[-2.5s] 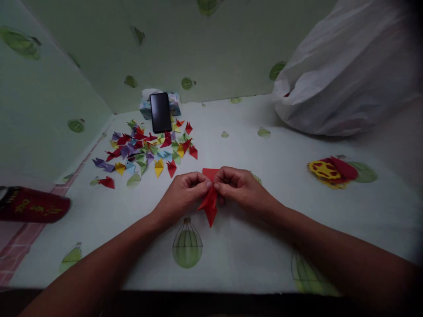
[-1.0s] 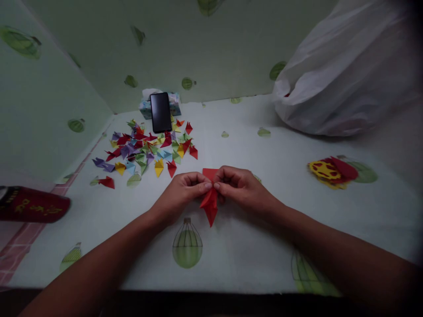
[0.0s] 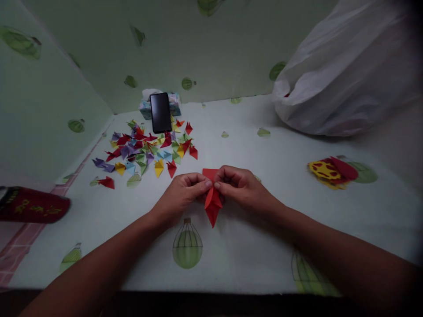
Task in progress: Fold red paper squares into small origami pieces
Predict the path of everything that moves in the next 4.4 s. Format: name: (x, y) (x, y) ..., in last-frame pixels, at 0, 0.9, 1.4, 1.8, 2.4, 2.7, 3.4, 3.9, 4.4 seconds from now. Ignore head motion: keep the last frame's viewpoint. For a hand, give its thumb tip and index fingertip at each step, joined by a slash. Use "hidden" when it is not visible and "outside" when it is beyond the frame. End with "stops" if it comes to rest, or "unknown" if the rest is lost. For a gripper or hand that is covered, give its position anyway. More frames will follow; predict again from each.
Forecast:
partly folded red origami paper: (213, 203) (211, 204) (210, 206) (209, 197) (203, 188) (203, 187) (206, 185) (209, 181) (212, 182)
left hand: (215, 183)/(211, 190) (218, 184)/(214, 191) (217, 188)/(212, 194) (211, 181)/(207, 185) (198, 169)/(195, 177) (205, 175)/(200, 181) (210, 181)/(208, 178) (209, 180)/(202, 179) (212, 184)/(206, 182)
right hand: (214, 186)/(220, 189) (214, 182)/(218, 187) (212, 184)/(219, 191) (210, 181)/(216, 190) (206, 193)/(209, 185) (207, 194)/(207, 182) (209, 187)/(216, 186) (211, 188)/(213, 177) (213, 188)/(220, 180)

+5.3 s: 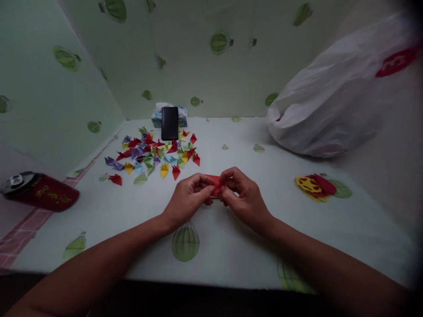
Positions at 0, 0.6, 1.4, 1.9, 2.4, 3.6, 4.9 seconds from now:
right hand: (223, 190)/(222, 186) (218, 186)/(219, 178) (216, 184)/(218, 189) (217, 183)/(219, 190) (216, 186)/(219, 193) (213, 185)/(219, 193) (223, 176)/(227, 182)

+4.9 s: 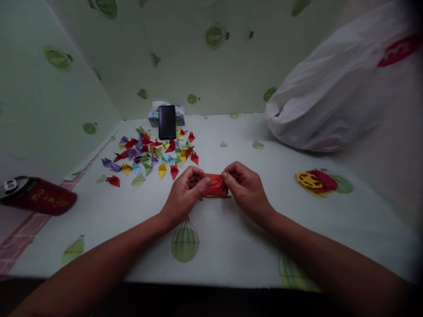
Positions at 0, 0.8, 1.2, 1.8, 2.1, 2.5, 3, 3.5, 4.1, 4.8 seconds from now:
left hand: (212, 179)/(206, 181) (209, 182)/(206, 176) (204, 178)/(204, 176) (202, 181)/(207, 182) (205, 184)/(210, 179) (210, 184)/(207, 187) (210, 186)/(207, 190) (206, 182)/(203, 189) (205, 186)/(204, 192) (209, 188)/(209, 192)
right hand: (221, 174)/(225, 180) (215, 181)/(223, 188) (216, 181)/(223, 186) (213, 182)/(218, 186) (211, 184)/(218, 192) (212, 182)/(220, 193) (215, 185)/(216, 191) (209, 187)/(211, 184) (212, 193)/(212, 188) (216, 189)/(218, 194)

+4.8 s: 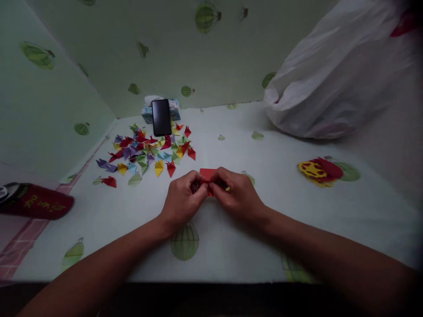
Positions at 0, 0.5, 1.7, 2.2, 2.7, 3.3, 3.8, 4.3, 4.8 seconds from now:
left hand: (206, 185)/(206, 188) (208, 183)/(207, 184) (207, 182)/(205, 183) (207, 179)/(208, 177) (206, 180)/(206, 183) (206, 178)/(207, 183) (200, 173)/(200, 179) (201, 173)/(201, 179) (205, 174)/(201, 170)
right hand: (213, 184)/(216, 190) (214, 186)/(210, 192) (214, 181)/(213, 188) (208, 181)/(212, 180) (211, 183)/(209, 183) (213, 180)/(215, 185) (205, 182)/(215, 195) (205, 182)/(213, 195) (209, 181)/(217, 189)

